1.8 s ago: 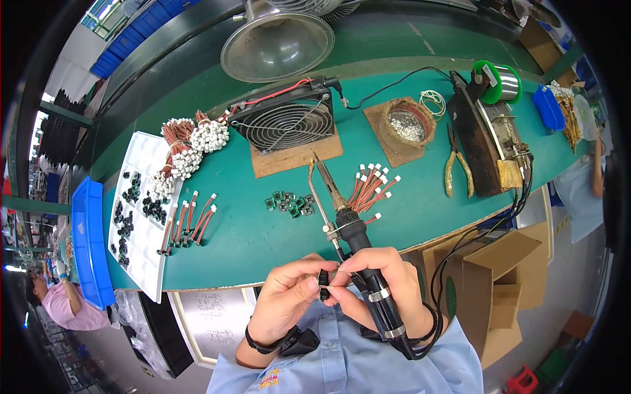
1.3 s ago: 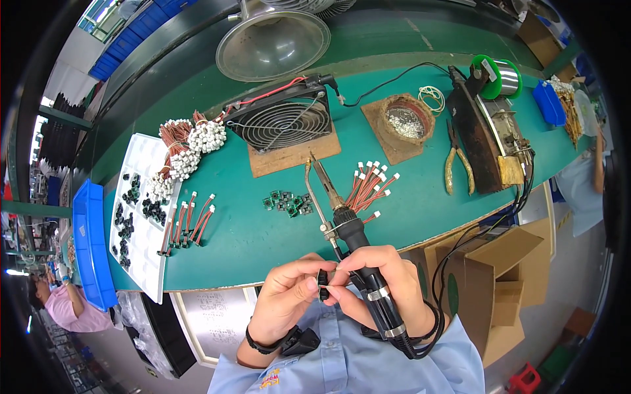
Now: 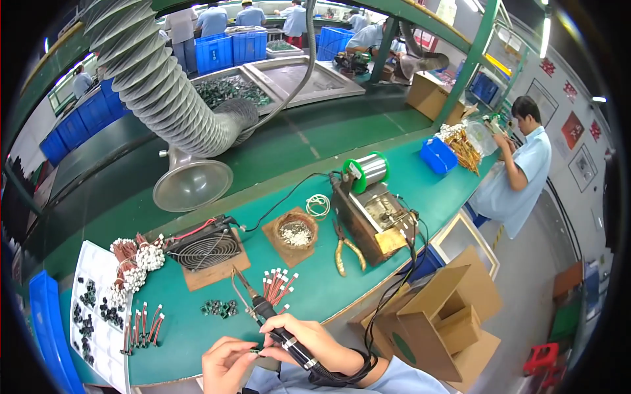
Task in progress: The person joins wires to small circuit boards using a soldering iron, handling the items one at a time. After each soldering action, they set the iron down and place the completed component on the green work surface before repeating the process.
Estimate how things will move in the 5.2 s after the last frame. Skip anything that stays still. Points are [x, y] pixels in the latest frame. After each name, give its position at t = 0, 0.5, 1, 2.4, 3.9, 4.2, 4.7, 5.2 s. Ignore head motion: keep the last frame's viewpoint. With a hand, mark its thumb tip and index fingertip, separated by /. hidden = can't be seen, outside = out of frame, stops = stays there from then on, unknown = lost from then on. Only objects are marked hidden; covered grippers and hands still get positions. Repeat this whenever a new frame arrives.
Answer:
black soldering iron: [269, 317] [279, 310] [313, 317] [297, 353] [283, 308] [283, 306] [279, 332] [290, 334]
small green circuit board: [253, 351] [261, 359] [241, 337] [237, 328] [213, 344] [232, 343] [233, 336] [233, 336]
red and black wire with white plug: hidden [273, 346] [255, 320] [252, 308] [222, 320] [249, 329] stops
red and black wire with white plug: [287, 312] [287, 312] [287, 312] [287, 312] [280, 322] [282, 318] [279, 356] [295, 358]
left hand: [253, 355]/[253, 348] [255, 356]/[252, 353] [230, 335]/[232, 338] [230, 327]/[231, 327] [201, 343]/[203, 343] [221, 342]/[223, 338] [261, 361]/[255, 351] [279, 364]/[272, 360]
right hand: [268, 351]/[262, 330] [271, 353]/[271, 322] [308, 346]/[324, 306] [299, 372]/[296, 353] [287, 326]/[276, 321] [286, 320]/[277, 319] [278, 356]/[271, 348] [292, 358]/[281, 348]

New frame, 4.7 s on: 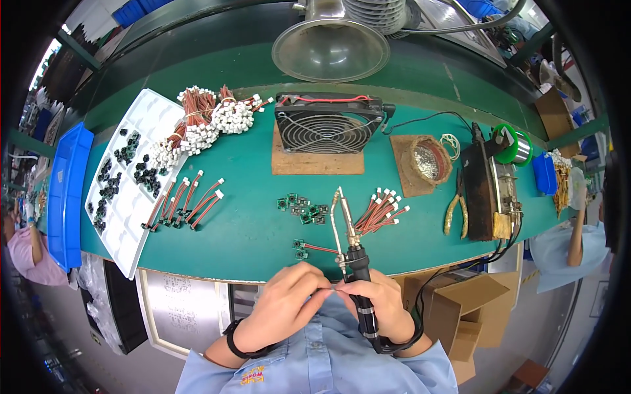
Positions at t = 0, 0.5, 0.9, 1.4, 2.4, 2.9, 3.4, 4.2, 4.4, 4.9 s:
black soldering iron: [360, 268] [374, 276] [398, 260] [394, 276] [405, 264] [406, 248] [388, 247] [373, 248] [370, 250] [369, 251]
small green circuit board: [301, 249] [301, 249] [301, 249] [301, 249] [301, 249] [298, 245] [316, 261] [330, 280] stops
red and black wire with white plug: [321, 248] [321, 248] [321, 248] [321, 248] [321, 248] [321, 248] [341, 258] [336, 279] stops
red and black wire with white plug: [334, 289] [346, 300] [366, 298] [356, 299] [382, 288] [386, 276] [376, 283] [367, 293] stops
left hand: [323, 294]/[324, 281] [340, 305]/[337, 298] [347, 306]/[349, 303] [342, 304]/[339, 298] [312, 301]/[321, 300] [295, 251]/[290, 237] [317, 267]/[316, 246] [318, 274]/[335, 268] stops
right hand: [340, 292]/[346, 285] [356, 302]/[360, 291] [369, 297]/[390, 276] [364, 304]/[374, 295] [370, 292]/[392, 284] [371, 282]/[397, 266] [355, 285]/[383, 266] [341, 298]/[367, 274] stops

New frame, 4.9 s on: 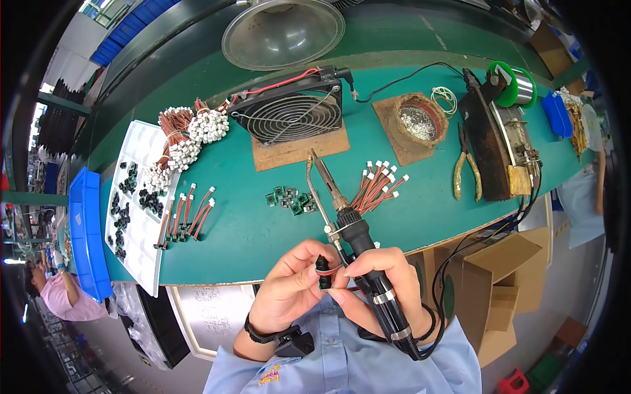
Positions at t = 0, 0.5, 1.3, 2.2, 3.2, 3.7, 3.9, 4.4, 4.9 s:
black soldering iron: [357, 236] [356, 235] [355, 235] [391, 211] [379, 294] [380, 293] [380, 292] [380, 297] [454, 210]
small green circuit board: [323, 273] [324, 273] [322, 276] [323, 267] [299, 234] [301, 234] [300, 233] [294, 234] [282, 251]
red and black wire with white plug: [333, 270] [333, 270] [334, 274] [339, 249] [304, 215] [306, 216] [304, 215] [300, 215] [299, 226]
red and black wire with white plug: [350, 289] [350, 288] [351, 288] [345, 273] [324, 214] [325, 213] [324, 213] [324, 212] [326, 233]
left hand: [311, 268]/[327, 260] [310, 267]/[327, 258] [309, 272]/[322, 261] [320, 265]/[325, 256] [300, 237]/[295, 233] [303, 237]/[297, 233] [303, 238]/[297, 235] [297, 237]/[293, 235] [283, 247]/[286, 245]
right hand: [332, 291]/[353, 267] [333, 290]/[352, 268] [331, 294]/[351, 268] [357, 261]/[376, 233] [370, 315]/[375, 294] [371, 313]/[377, 293] [371, 313]/[376, 293] [371, 317]/[377, 299] [435, 220]/[457, 192]

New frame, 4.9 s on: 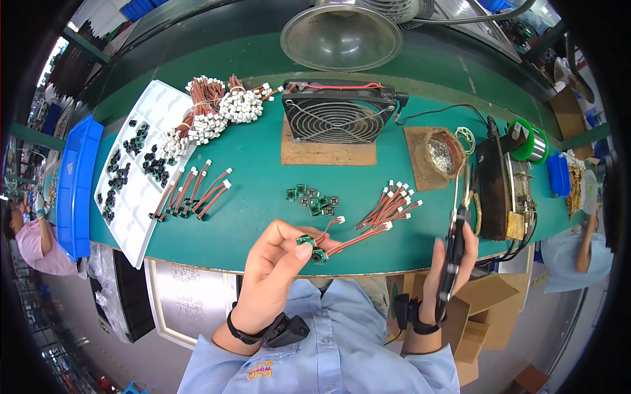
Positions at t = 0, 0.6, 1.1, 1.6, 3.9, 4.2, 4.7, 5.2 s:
black soldering iron: [456, 239] [406, 214] [415, 218] [419, 226] [399, 240] [388, 239] stops
small green circuit board: [313, 248] [181, 203] stops
red and black wire with white plug: [328, 227] [196, 202] [201, 204] stops
red and black wire with white plug: [358, 238] [195, 209] stops
small green circuit board: hidden hidden hidden [292, 221] [334, 290] [345, 286] stops
red and black wire with white plug: hidden [376, 225] [390, 234] [389, 253] [378, 288] [374, 290] stops
left hand: [307, 245]/[308, 243] [195, 220]/[190, 217] [289, 243]/[292, 222] [284, 224]/[290, 207] [336, 300]/[338, 281] [338, 283]/[347, 270] [335, 285]/[349, 270] [332, 285]/[347, 268]
right hand: [437, 245]/[463, 224] [392, 231]/[394, 217] [387, 236]/[399, 226] [383, 256]/[408, 239] [362, 294]/[394, 261] [357, 296]/[387, 262] [353, 294]/[383, 262] [350, 294]/[381, 267]

